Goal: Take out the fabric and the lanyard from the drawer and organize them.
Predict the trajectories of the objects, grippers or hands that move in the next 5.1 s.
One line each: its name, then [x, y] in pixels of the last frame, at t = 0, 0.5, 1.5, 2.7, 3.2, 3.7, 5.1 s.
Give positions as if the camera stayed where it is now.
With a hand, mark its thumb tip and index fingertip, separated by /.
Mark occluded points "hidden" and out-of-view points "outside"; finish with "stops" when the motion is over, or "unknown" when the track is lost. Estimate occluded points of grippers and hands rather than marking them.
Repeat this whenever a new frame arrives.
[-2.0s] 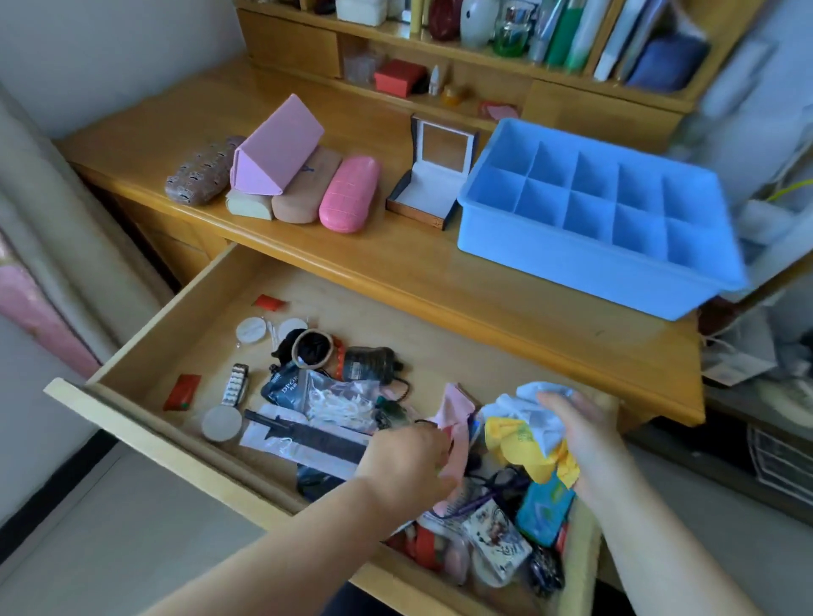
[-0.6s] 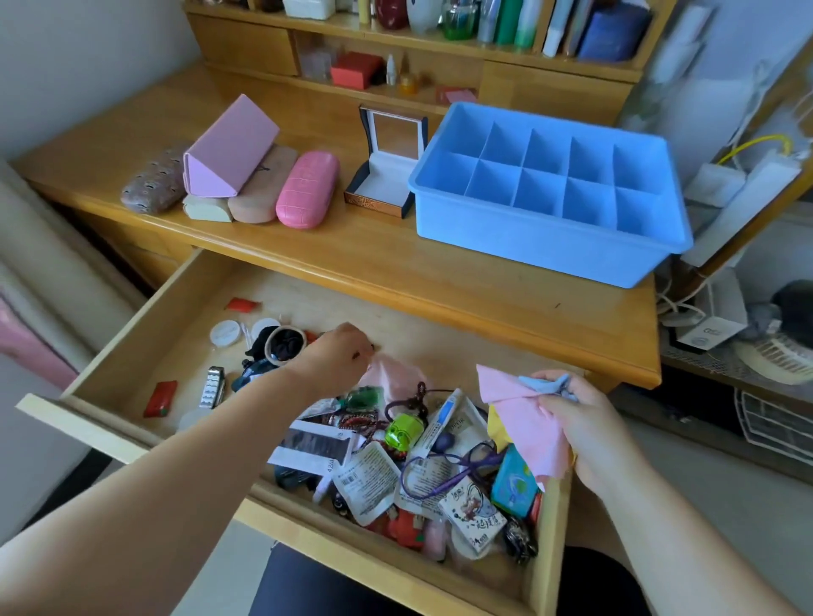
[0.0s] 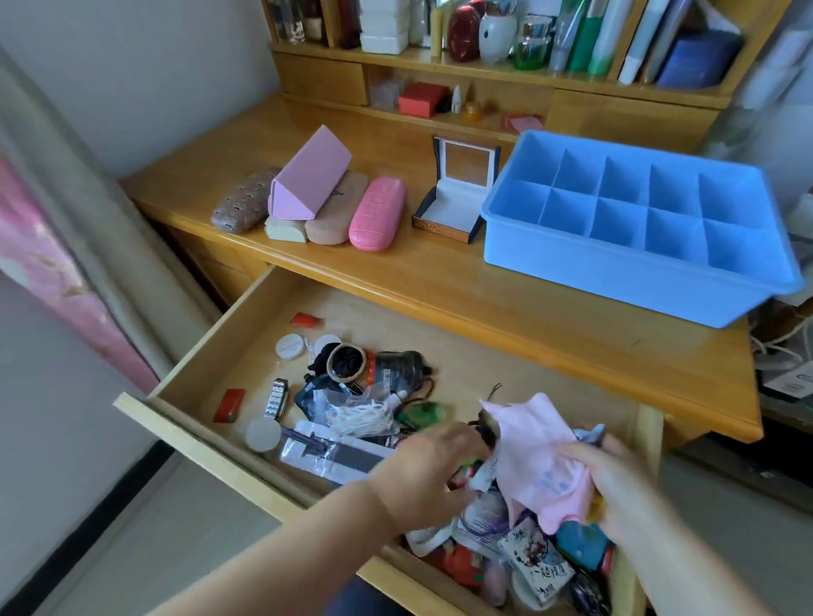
bundle of blue, yellow and pink cloths: [544, 464] [540, 461] [607, 456] [489, 331] [381, 132] [380, 184] [380, 184]
purple lanyard: [483, 523] [483, 523] [483, 523] [483, 523] [483, 523] [483, 523] [513, 407]
black comb in clear sleeve: [337, 452] [317, 370] [303, 384] stops
left hand: [472, 489]/[487, 447] [331, 381]/[314, 353] [480, 495]/[492, 501] [499, 381]/[501, 301] [385, 159]/[382, 128] [416, 303]/[415, 274] [428, 396]/[462, 380]
right hand: [550, 449]/[555, 440] [557, 450]/[563, 431] [624, 443]/[627, 422] [498, 307]/[452, 311] [495, 319]/[491, 297] [506, 372]/[497, 337] [561, 394]/[544, 376]

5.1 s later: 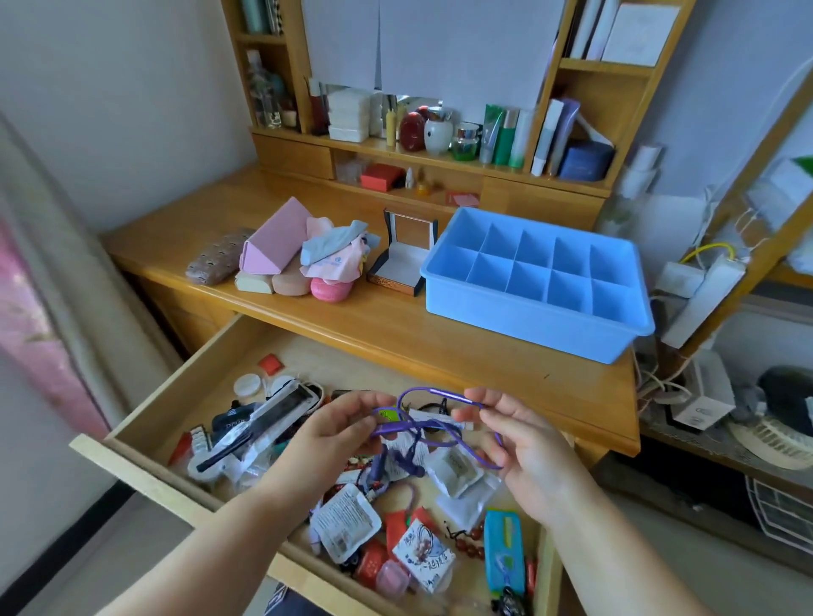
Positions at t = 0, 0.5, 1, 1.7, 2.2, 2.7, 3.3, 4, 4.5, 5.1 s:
purple lanyard: [429, 419] [435, 407] [511, 441] [396, 380] [396, 412] [458, 381] [428, 436] [483, 413] [544, 371] [609, 276]
left hand: [371, 422]/[398, 405] [412, 368]/[389, 347] [515, 343]/[510, 352] [334, 280]/[344, 267] [296, 396]/[304, 389] [427, 412]/[424, 422] [465, 376]/[462, 383] [450, 447]/[444, 462] [564, 388]/[553, 334] [598, 274]/[596, 286]
right hand: [476, 415]/[461, 399] [497, 421]/[498, 421] [503, 368]/[461, 377] [464, 489]/[465, 491] [498, 359]/[496, 388] [521, 315]/[514, 342] [416, 446]/[423, 369] [505, 368]/[485, 369] [560, 328]/[542, 336] [653, 278]/[638, 279]

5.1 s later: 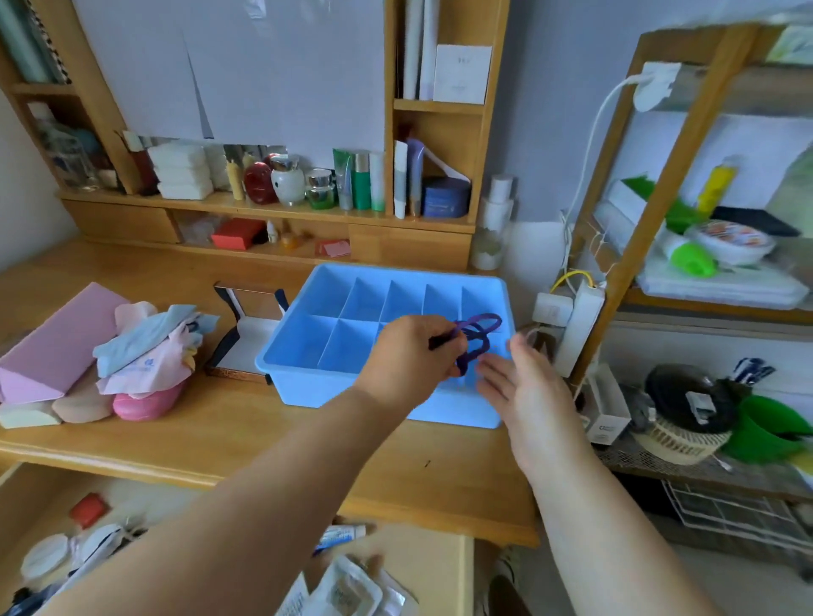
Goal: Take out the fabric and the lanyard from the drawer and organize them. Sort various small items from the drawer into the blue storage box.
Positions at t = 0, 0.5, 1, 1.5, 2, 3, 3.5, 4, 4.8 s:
purple lanyard: [470, 338] [502, 350] [483, 382] [501, 371] [483, 394] [482, 384] [470, 420] stops
blue divided storage box: [387, 340] [387, 340] [387, 340] [387, 340] [387, 340] [391, 350] [379, 387] [367, 394] [367, 394]
white spouted sample pouch: [343, 591] [343, 591] [343, 591] [343, 591] [343, 591] [343, 591] [343, 591] [343, 591] [363, 590]
left hand: [456, 339]/[457, 353] [491, 373]/[487, 372] [473, 387]/[484, 376] [523, 389]/[492, 394] [475, 410]/[476, 372] [469, 425]/[476, 393] [310, 436]/[316, 427] outside [336, 591]/[335, 574]
right hand: [512, 336]/[501, 336] [507, 361]/[498, 341] [496, 366]/[478, 368] [519, 369]/[493, 347] [480, 402]/[469, 371] [477, 439]/[479, 402] [481, 456]/[469, 447] outside/[359, 610] [337, 603]/[340, 586]

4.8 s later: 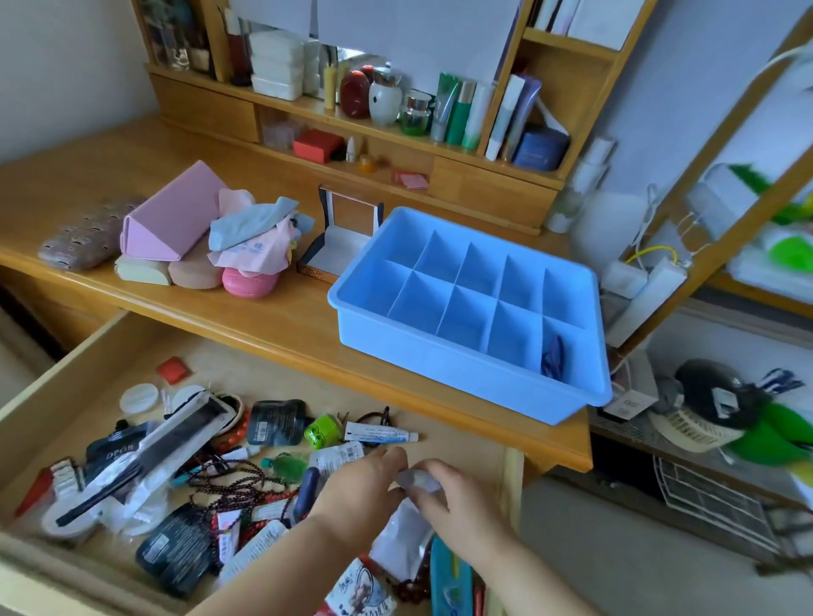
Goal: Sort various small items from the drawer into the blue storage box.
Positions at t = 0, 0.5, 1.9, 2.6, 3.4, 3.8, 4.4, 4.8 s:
white spouted sample pouch: [417, 481] [454, 440] [483, 371] [512, 333] [497, 335] stops
white spouted sample pouch: [335, 461] hidden [491, 381] [526, 342] stops
white spouted sample pouch: [254, 554] [254, 554] [254, 554] [254, 554] [277, 586] [311, 512] [548, 305] [535, 314]
left hand: [401, 474]/[400, 461] [404, 460]/[407, 441] [404, 400]/[393, 360] [210, 439]/[212, 418] [285, 584]/[271, 538] [307, 484]/[299, 485] [281, 478]/[289, 467] [282, 482]/[291, 473]
right hand: [405, 482]/[405, 471] [465, 439]/[462, 440] [497, 360]/[507, 358] [524, 325]/[522, 325] [363, 487]/[369, 490] [327, 507]/[326, 518] [569, 292]/[584, 306] [553, 300]/[566, 314]

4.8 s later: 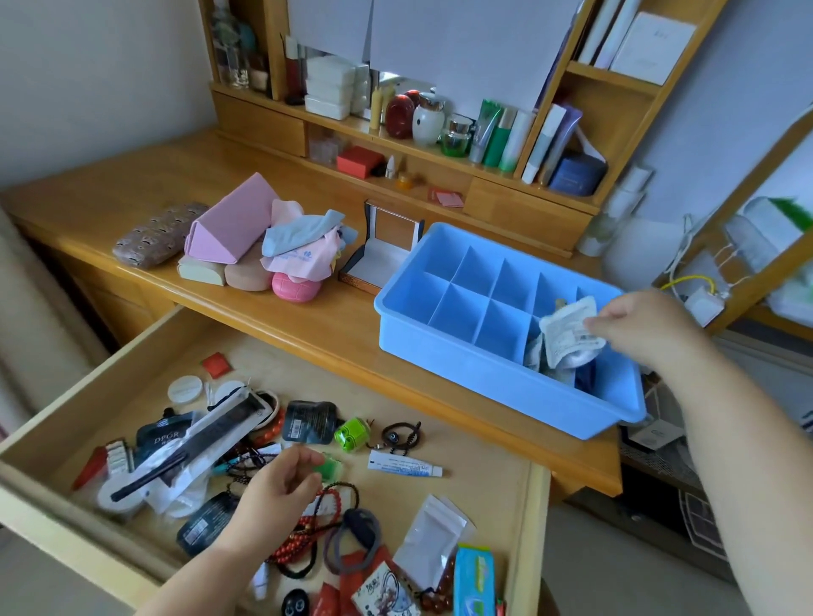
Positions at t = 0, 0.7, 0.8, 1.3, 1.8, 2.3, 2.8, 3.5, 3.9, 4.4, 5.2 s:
white spouted sample pouch: [570, 335] [561, 347] [555, 352] [550, 355] [547, 347] stops
grey-blue hair tie: [352, 544] [352, 544] [352, 544] [352, 544] [364, 542] [369, 504] [384, 489] [415, 309] stops
mauve hair tie: [347, 549] [347, 549] [347, 549] [347, 549] [347, 549] [347, 549] [347, 549] [370, 527] [396, 445] [413, 375] [430, 305]
dark red bead necklace: [268, 479] [268, 479] [268, 479] [268, 479] [268, 479] [268, 479] [268, 479] [268, 479] [268, 479] [304, 473] [366, 462]
left hand: [315, 479]/[323, 471] [329, 492]/[333, 479] [328, 493]/[333, 479] [322, 490]/[330, 478] [354, 522]/[372, 488] [376, 482]/[372, 498] [388, 458]/[384, 481] [359, 506]/[365, 505] [376, 432]/[378, 437] [316, 481]/[326, 472] [367, 442]/[374, 453]
right hand: [588, 323]/[600, 337] [586, 337]/[569, 333] [573, 343]/[557, 335] [569, 337]/[541, 332] [409, 513]/[395, 503] [401, 492]/[387, 486] [392, 471]/[400, 455] [441, 280]/[439, 274] [401, 433]/[411, 422] [406, 300]/[407, 317] [341, 498]/[339, 503]

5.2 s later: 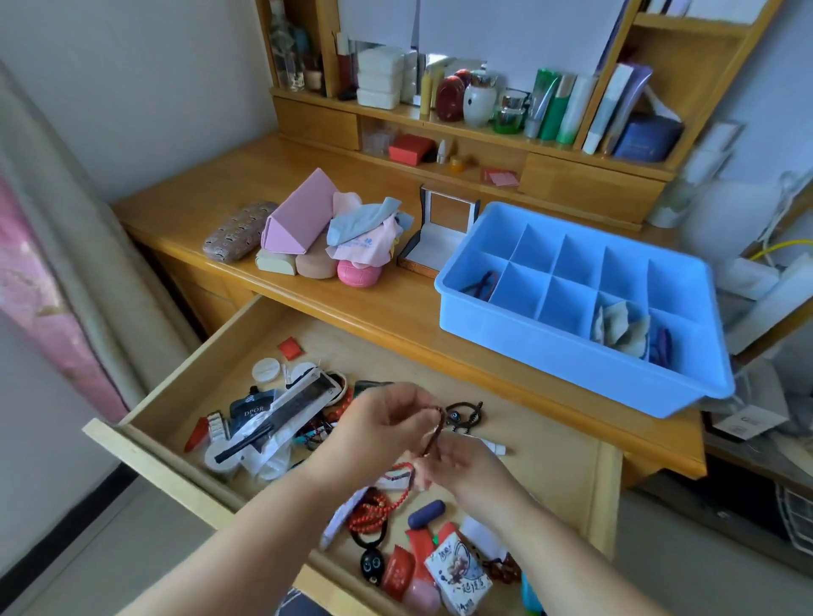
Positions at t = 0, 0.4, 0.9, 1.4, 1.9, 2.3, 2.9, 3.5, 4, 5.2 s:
dark red bead necklace: [433, 433] [397, 338] [499, 454] [455, 436] [476, 466] [510, 444] [491, 456] [520, 334] [513, 300] [510, 308]
thin brown cord necklace: hidden [336, 454] [336, 454] [336, 454] [336, 454] [336, 454] [336, 454] [336, 454] [336, 454] [424, 427]
left hand: [434, 413]/[442, 423] [351, 217]/[359, 231] [482, 435]/[480, 442] [368, 386]/[360, 403] [476, 404]/[475, 394] [458, 452]/[466, 454] [508, 440]/[494, 400] [445, 419]/[434, 385] [351, 446]/[351, 423] [411, 404]/[410, 423]
right hand: [411, 466]/[409, 469] [449, 458]/[442, 465] [510, 401]/[488, 419] [541, 407]/[540, 430] [499, 453]/[488, 459] [530, 404]/[519, 394] [491, 436]/[474, 439] [519, 314]/[513, 306] [507, 302]/[506, 288] [424, 450]/[424, 463]

